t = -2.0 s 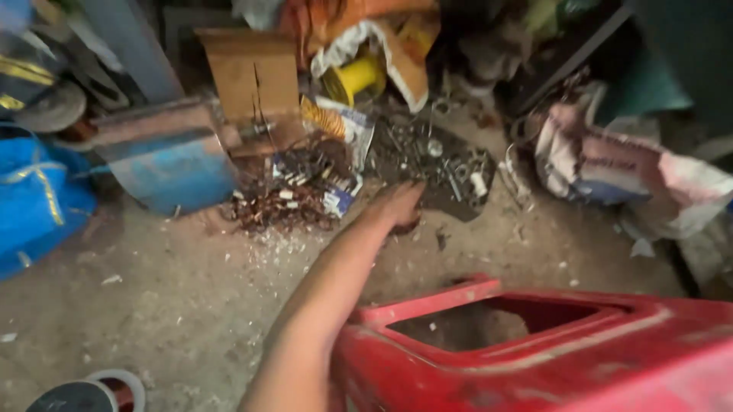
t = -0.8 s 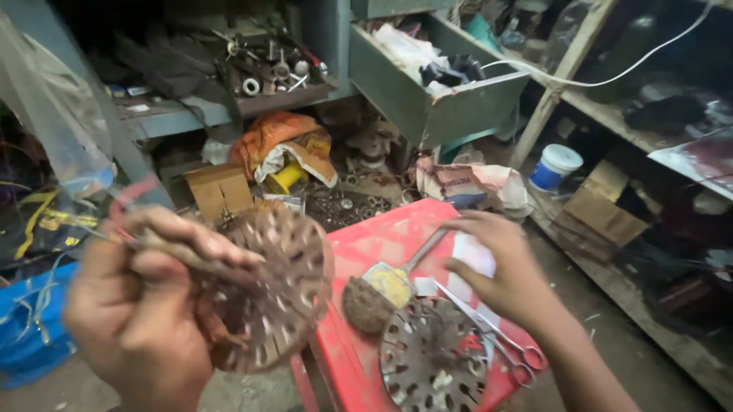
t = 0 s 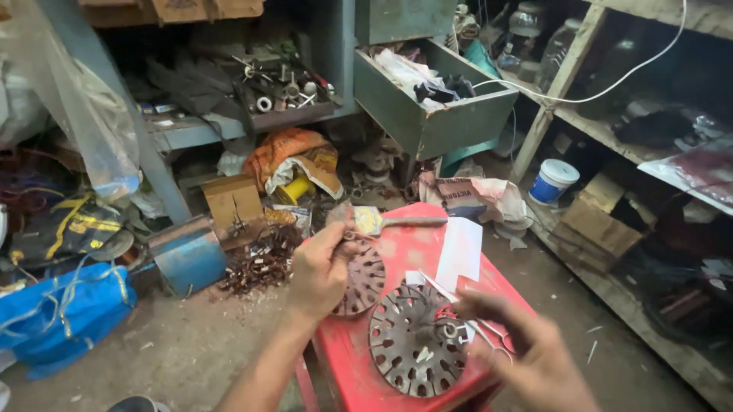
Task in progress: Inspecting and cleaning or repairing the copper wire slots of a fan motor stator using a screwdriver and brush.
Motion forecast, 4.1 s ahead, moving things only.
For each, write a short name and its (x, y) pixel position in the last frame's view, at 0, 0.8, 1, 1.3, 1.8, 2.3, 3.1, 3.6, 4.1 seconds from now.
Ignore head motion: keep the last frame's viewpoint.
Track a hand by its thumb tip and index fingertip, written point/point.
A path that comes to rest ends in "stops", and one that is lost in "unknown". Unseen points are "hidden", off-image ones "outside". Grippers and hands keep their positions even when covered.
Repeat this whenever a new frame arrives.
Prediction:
grey slotted stator: (418, 340) (436, 329) (420, 337) (422, 339) (431, 327) (427, 329) (427, 337) (445, 321) (430, 306)
left hand: (346, 242)/(355, 226) (415, 329)/(399, 294) (402, 332)/(396, 302) (393, 347)/(407, 323) (412, 358)/(423, 338) (413, 365)/(423, 334) (444, 374)/(466, 332) (439, 342)/(443, 324) (411, 341)/(411, 316)
right hand: (465, 331)/(461, 288) (427, 328)/(418, 306) (420, 346)/(415, 321) (408, 380)/(424, 361) (421, 382)/(432, 387) (427, 394)/(432, 407) outside unknown

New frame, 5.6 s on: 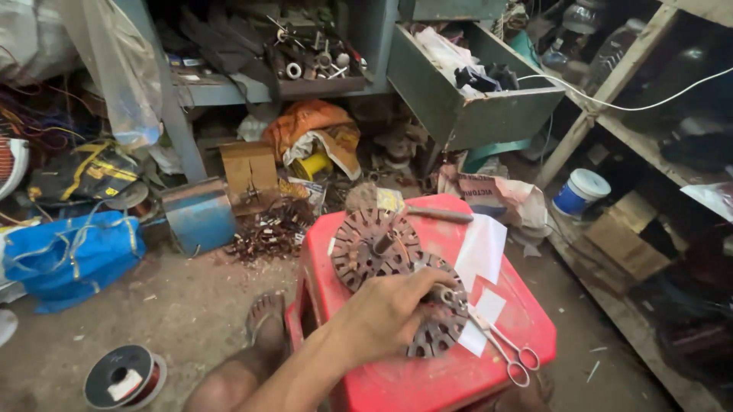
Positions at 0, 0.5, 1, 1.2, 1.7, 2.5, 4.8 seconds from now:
grey slotted stator: (426, 306) (408, 294) (405, 304) (410, 301) (396, 304) (408, 303) hidden
left hand: (437, 313)/(443, 280) (411, 307)/(428, 279) (407, 311)/(428, 288) (417, 315)/(429, 289) (408, 307)/(419, 285) (400, 307)/(426, 287) (306, 68)/(298, 66)

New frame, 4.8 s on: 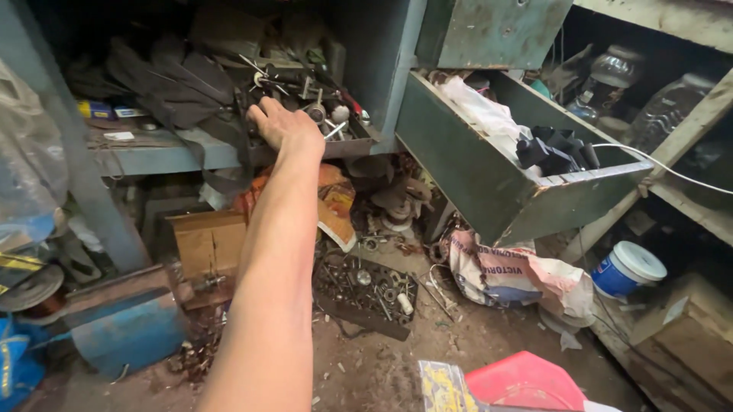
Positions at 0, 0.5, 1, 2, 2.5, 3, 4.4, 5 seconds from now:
yellow-handled screwdriver: hidden (319, 65) hidden hidden outside outside hidden hidden
left hand: (306, 131)/(294, 126) (316, 113)/(302, 108) unknown

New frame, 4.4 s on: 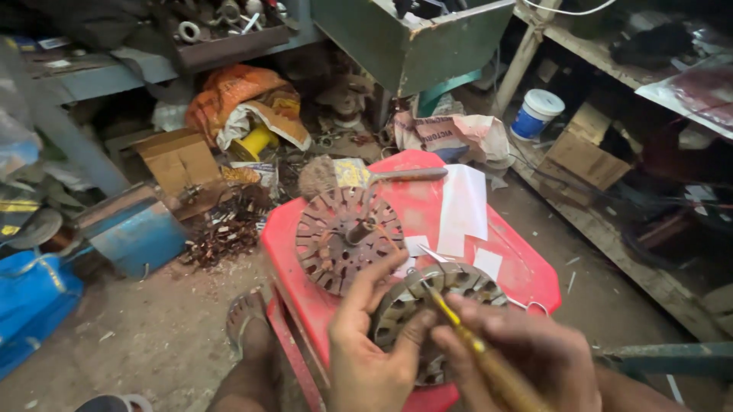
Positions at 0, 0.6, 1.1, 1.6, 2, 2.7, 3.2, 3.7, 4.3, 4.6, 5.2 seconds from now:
grey slotted stator: (439, 320) (411, 342) (422, 329) (422, 330) (447, 325) (435, 327) (444, 327) (413, 326) (415, 320) (420, 315) (415, 320)
yellow-handled screwdriver: (481, 349) (569, 338) (551, 345) (566, 347) (562, 338) (561, 362) (571, 360) (535, 357) (479, 360) (487, 344) (470, 373)
left hand: (430, 313)/(400, 253) (407, 320)/(363, 251) (419, 341)/(410, 275) (418, 335)/(350, 250) (426, 354)/(379, 257) (405, 334)/(361, 253) (407, 337)/(387, 265) (373, 339)/(373, 285) (373, 335)/(376, 282) (355, 339)/(376, 273) (374, 338)/(373, 282)
right hand: (459, 336)/(513, 331) (542, 325)/(550, 304) (587, 354)/(531, 322) (628, 330)/(536, 323) (582, 358)/(556, 323) (537, 333)/(546, 324) (534, 330)/(543, 325) (526, 342)/(526, 315) (467, 354)/(508, 341) (452, 317)/(506, 335) (447, 330)/(493, 351)

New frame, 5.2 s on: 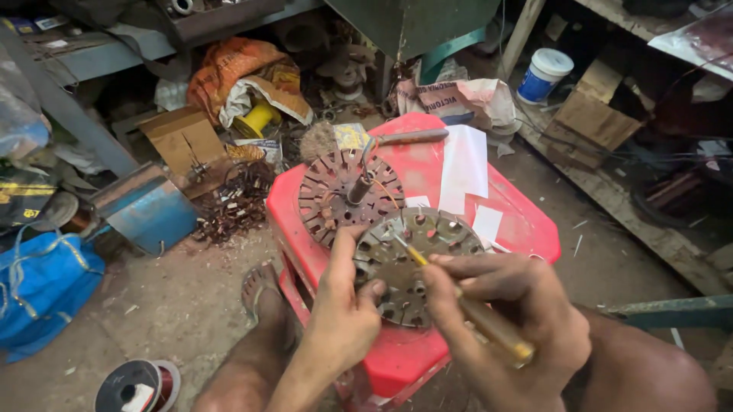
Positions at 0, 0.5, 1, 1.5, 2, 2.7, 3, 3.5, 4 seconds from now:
grey slotted stator: (417, 268) (423, 261) (429, 260) (426, 268) (440, 263) (444, 261) (429, 264) (430, 266) (426, 262)
yellow-handled screwdriver: (467, 303) (473, 286) (446, 298) (493, 311) (590, 256) (537, 254) (529, 254) (534, 279) (564, 261)
left hand: (377, 286)/(374, 233) (379, 290)/(377, 233) (383, 286)/(378, 232) (384, 288)/(379, 236) (406, 281)/(401, 217) (405, 275)/(394, 203) (394, 276)/(387, 210) (386, 275)/(365, 197) (389, 260)/(374, 211)
right hand: (445, 267)/(489, 282) (443, 257)/(479, 286) (409, 264)/(454, 296) (537, 335)/(538, 307) (599, 249)/(611, 234) (520, 228)/(595, 204) (568, 249)/(541, 240) (577, 278)/(545, 271) (582, 245)/(557, 237)

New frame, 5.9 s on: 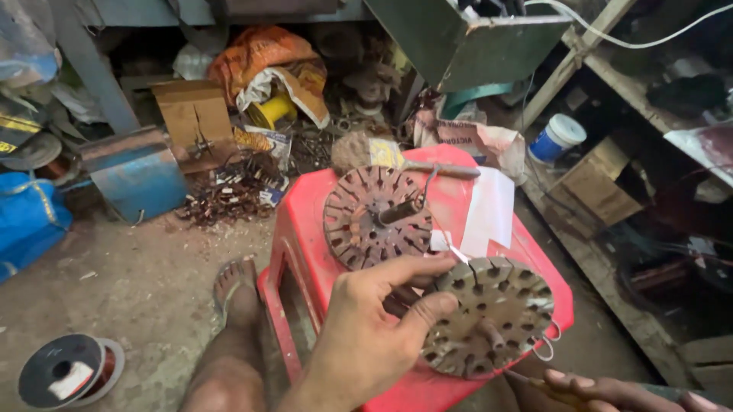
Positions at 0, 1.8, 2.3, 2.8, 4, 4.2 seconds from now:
grey slotted stator: (487, 317) (455, 301) (463, 309) (466, 311) (484, 319) (482, 318)
yellow-handled screwdriver: (561, 395) (457, 385) (490, 402) hidden (651, 400) (620, 405)
left hand: (452, 304)/(451, 267) (385, 301)/(421, 229) (395, 306)/(433, 240) (393, 308)/(434, 242) (444, 299)/(464, 255) (448, 306)/(467, 253)
right hand: outside/(690, 362) outside outside/(513, 371) unknown

